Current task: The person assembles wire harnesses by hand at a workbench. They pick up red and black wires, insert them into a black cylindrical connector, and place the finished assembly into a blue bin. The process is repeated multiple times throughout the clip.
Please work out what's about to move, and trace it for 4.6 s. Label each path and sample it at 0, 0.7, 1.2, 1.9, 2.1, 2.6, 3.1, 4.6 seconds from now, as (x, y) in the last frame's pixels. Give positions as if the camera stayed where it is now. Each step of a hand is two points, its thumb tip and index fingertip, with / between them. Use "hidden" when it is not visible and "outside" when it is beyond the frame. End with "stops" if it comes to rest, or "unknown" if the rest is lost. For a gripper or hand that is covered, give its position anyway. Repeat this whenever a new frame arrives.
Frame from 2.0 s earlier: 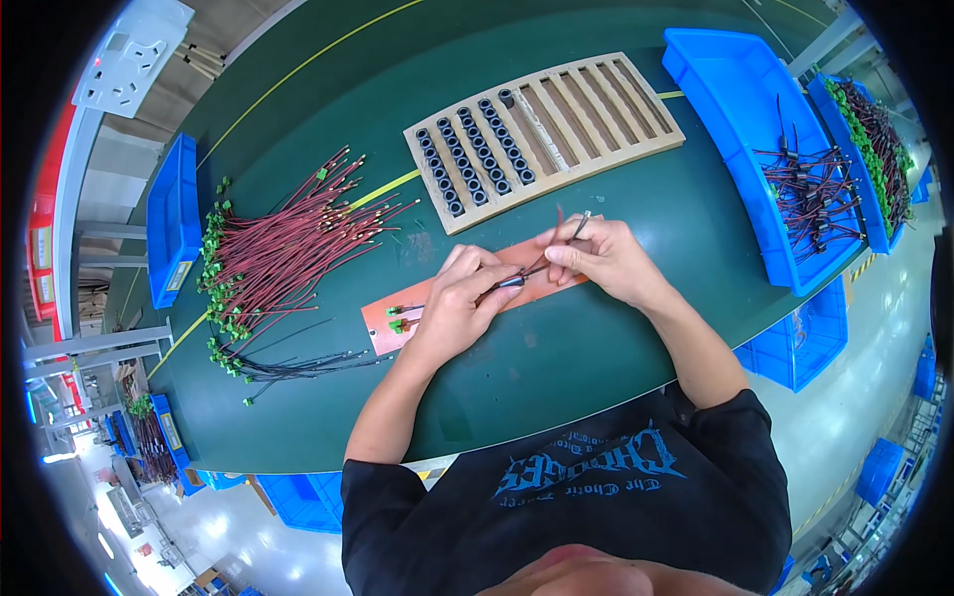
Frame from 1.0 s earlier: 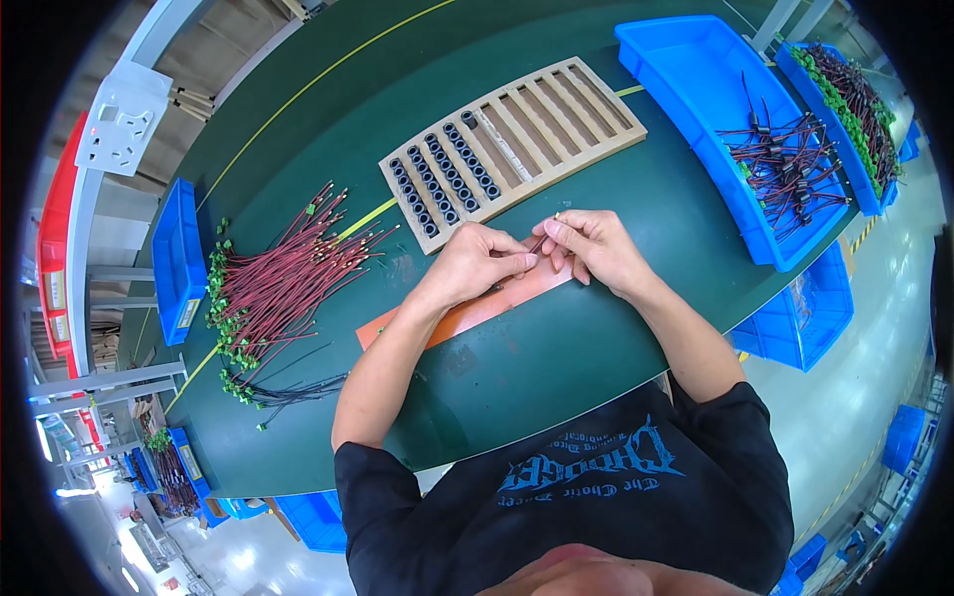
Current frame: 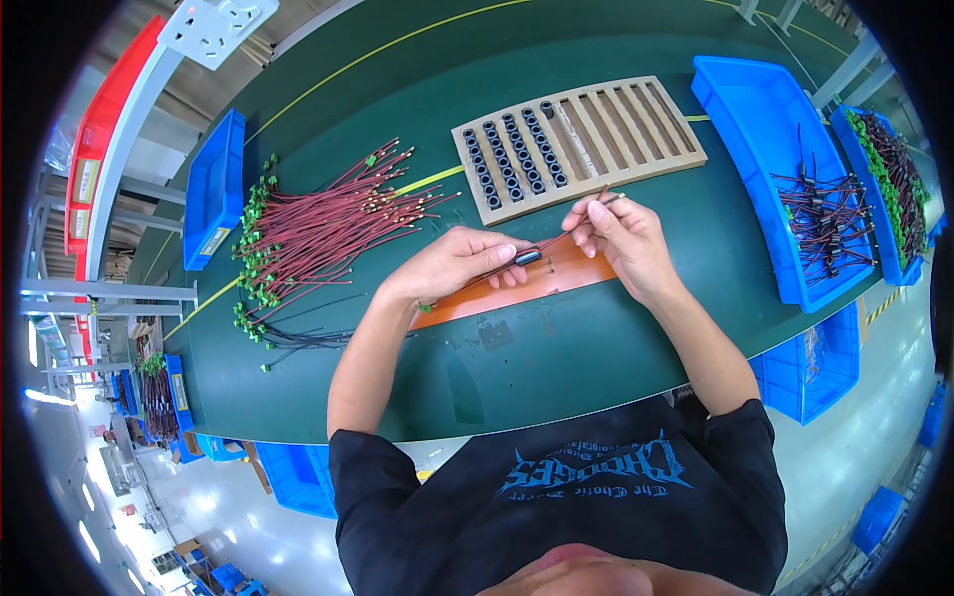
red and black wire harness with black cylinder: (526, 256) (537, 272) (542, 268) (522, 273) (530, 277) (529, 274) (508, 247) (566, 308)
left hand: (516, 248)/(533, 253) (539, 286)/(540, 266) (538, 280)/(539, 262) (517, 286)/(509, 274) (518, 290)/(514, 273) (518, 287)/(512, 267) (497, 267)/(498, 262) (561, 311)/(586, 308)
right hand: (596, 203)/(577, 216) (599, 229)/(583, 247) (594, 239)/(589, 230) (531, 281)/(544, 262) (544, 283)/(554, 261) (548, 281)/(553, 257) (526, 241)/(505, 222) (579, 222)/(562, 241)

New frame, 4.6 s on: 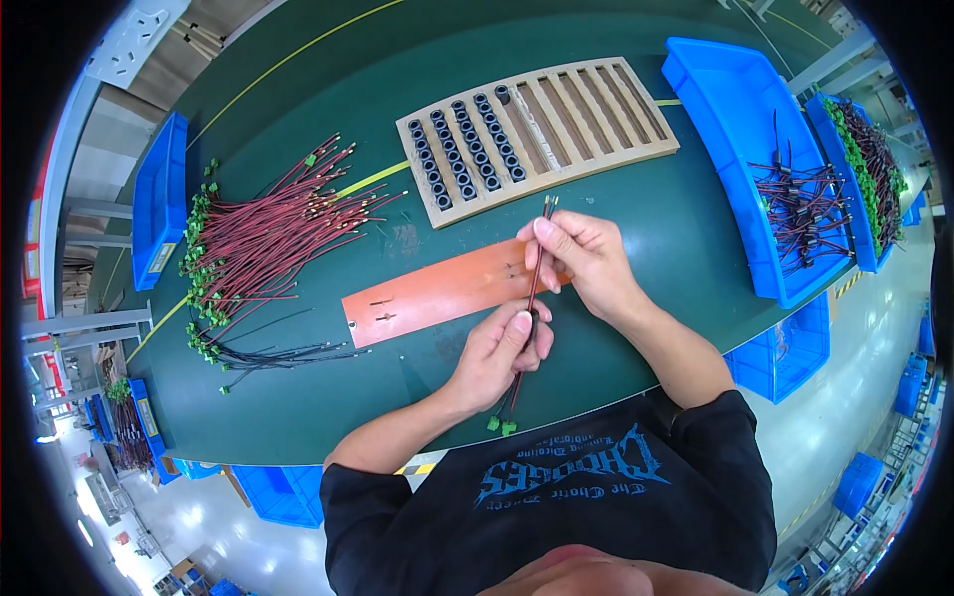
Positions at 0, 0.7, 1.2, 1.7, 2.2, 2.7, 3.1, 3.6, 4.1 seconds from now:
red and black wire harness with black cylinder: (529, 316) (900, 190) (797, 183) hidden hidden hidden hidden hidden hidden
black cylindrical connector: (502, 94) (502, 94) (502, 94) (502, 94) (509, 80) (510, 82) (518, 75) (573, 53) (561, 223)
red and black wire pair with green terminals: hidden hidden hidden hidden hidden (245, 331) (238, 319) (112, 313) (488, 292)
left hand: (523, 319)/(550, 313) (514, 337)/(518, 316) (527, 337)/(530, 319) (411, 337)/(415, 326) (254, 302)/(256, 294) (247, 338)/(248, 326) (242, 314)/(240, 303) (111, 312)/(117, 304) (490, 297)/(491, 293)
right hand: (540, 222)/(522, 243) (906, 180)/(883, 168) (802, 158)/(807, 159) (519, 94)/(516, 82) (512, 85)/(518, 73) (514, 84)/(519, 73) (518, 78)/(524, 67) (566, 57)/(568, 39) (574, 220)/(555, 203)

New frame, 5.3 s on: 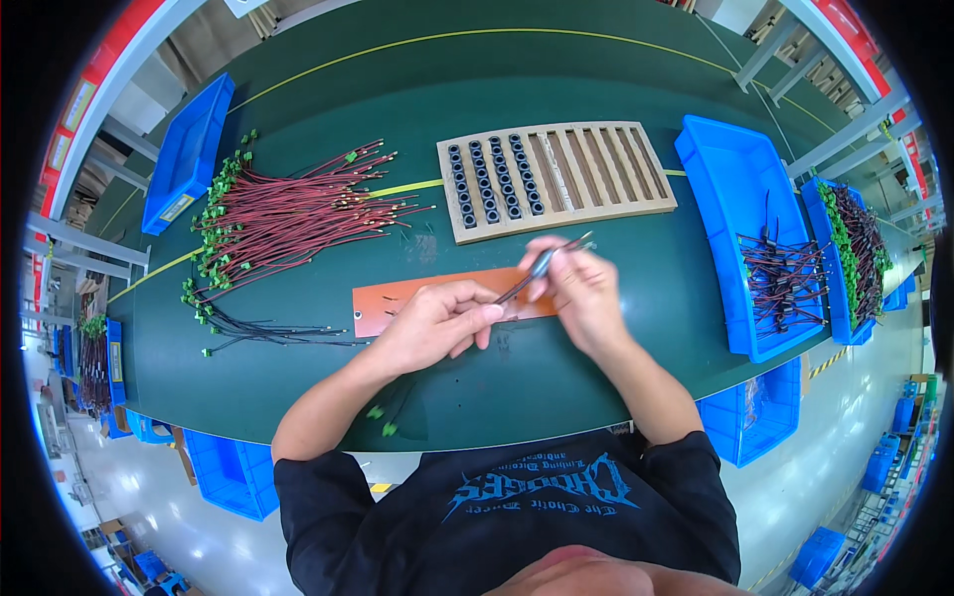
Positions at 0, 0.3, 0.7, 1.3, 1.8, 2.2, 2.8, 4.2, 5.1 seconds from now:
black cylindrical connector: (543, 262) (512, 287) (470, 313) (468, 300) (460, 293) (459, 293) (460, 294) stops
red and black wire pair with green terminals: (489, 307) (497, 301) (493, 304) (477, 297) (473, 289) (473, 289) (475, 290) (477, 293) (432, 272)
left hand: (492, 309)/(499, 318) (463, 327)/(469, 331) (427, 332)/(436, 322) (379, 316)/(382, 299) (374, 312)/(374, 296) (378, 309)/(360, 264) (378, 312)/(373, 287) (386, 321)/(387, 309) (337, 246)/(336, 222)
right hand: (555, 255)/(528, 250) (526, 279)/(505, 262) (477, 313)/(462, 304) (472, 297)/(458, 292) (464, 290)/(453, 282) (465, 292)/(453, 283) (463, 291)/(453, 287) (455, 297)/(448, 293) (442, 305)/(442, 301)

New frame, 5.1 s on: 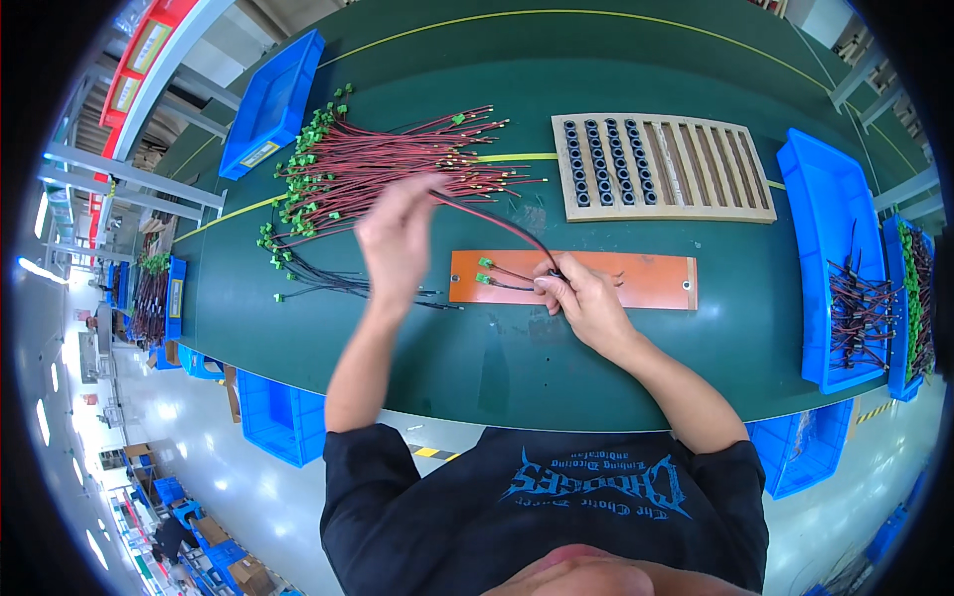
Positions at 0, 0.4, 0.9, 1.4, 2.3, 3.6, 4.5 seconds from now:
black cylindrical connector: (555, 277) (557, 279) (566, 292) (598, 261) (598, 265) (594, 272) (590, 272)
red and black wire pair with green terminals: (537, 246) (564, 245) (544, 283) (588, 251) (589, 270) stops
left hand: (441, 207)/(443, 182) (534, 245)/(536, 230) (550, 253)/(543, 246) (561, 258)/(554, 249) (559, 276)/(565, 273) (571, 283)/(561, 279) (572, 279)/(562, 279)
right hand: (541, 282)/(541, 278) (546, 281)/(544, 274) (575, 292)/(565, 274) (606, 257)/(618, 256) (606, 268)/(618, 263) (606, 276)/(613, 259) (613, 274)/(601, 255)

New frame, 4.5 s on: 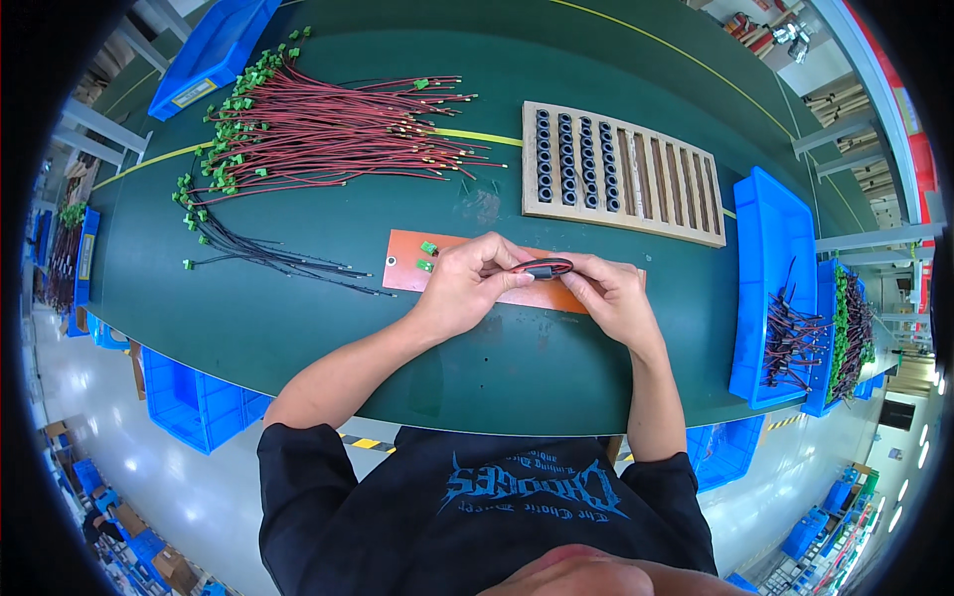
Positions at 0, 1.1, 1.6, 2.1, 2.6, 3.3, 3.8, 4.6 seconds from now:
red and black wire pair with green terminals: (541, 265) (566, 266) (550, 272) (547, 271) (544, 269) (540, 274) (534, 272) (532, 276)
left hand: (520, 276)/(510, 274) (548, 270)/(550, 270) (545, 276)/(547, 278) (546, 276)/(545, 277) (546, 269)/(548, 264) (511, 289)/(523, 274) (498, 270)/(517, 263) (516, 282)/(511, 274)
right hand: (565, 277)/(556, 255) (581, 275)/(579, 264) (591, 262)/(571, 268) (590, 260)/(573, 268) (571, 274)/(571, 274) (579, 279)/(580, 283) (578, 278)/(580, 281) (579, 287)/(586, 291)

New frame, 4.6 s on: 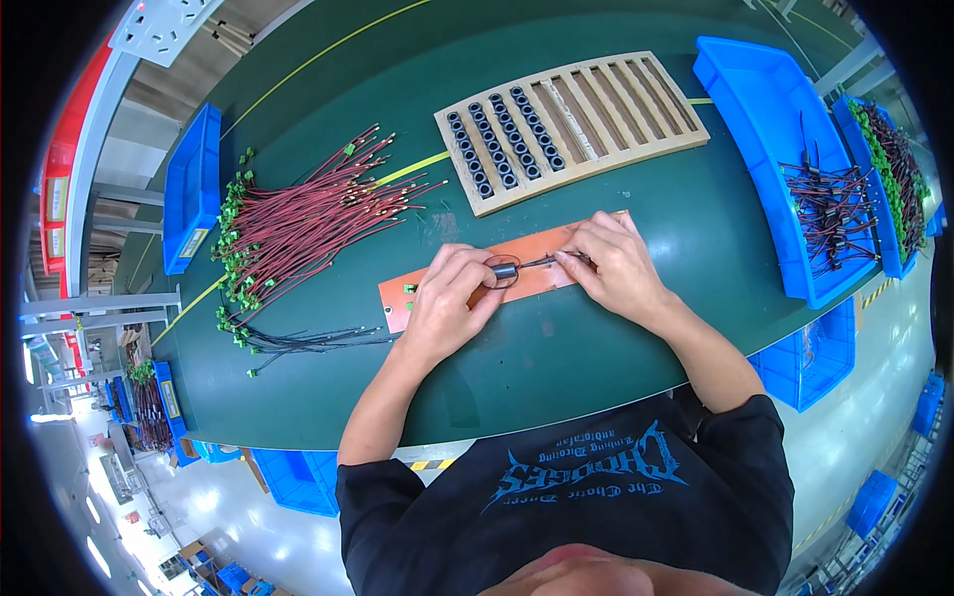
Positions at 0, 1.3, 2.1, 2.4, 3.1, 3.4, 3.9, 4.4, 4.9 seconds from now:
black cylindrical connector: (504, 271) (519, 269) (528, 266) (532, 267) (527, 267) (536, 265) (515, 245) (431, 192) (504, 224)
red and black wire pair with green terminals: (513, 268) (522, 267) (531, 265) (536, 265) (527, 267) (551, 260) (530, 238) (442, 173) (504, 215)
left hand: (501, 281)/(489, 277) (521, 278)/(505, 251) (529, 273)/(522, 250) (528, 281)/(523, 260) (575, 263)/(561, 269) (579, 257)/(569, 265) (524, 257)/(533, 244) (418, 175)/(447, 213) (458, 194)/(527, 181)
right hand: (565, 257)/(575, 257) (586, 249)/(597, 250) (592, 243)/(606, 245) (593, 243)/(607, 245) (592, 246)/(608, 248) (589, 243)/(603, 246) (578, 202)/(573, 200) (459, 91)/(436, 120) (491, 74)/(462, 85)

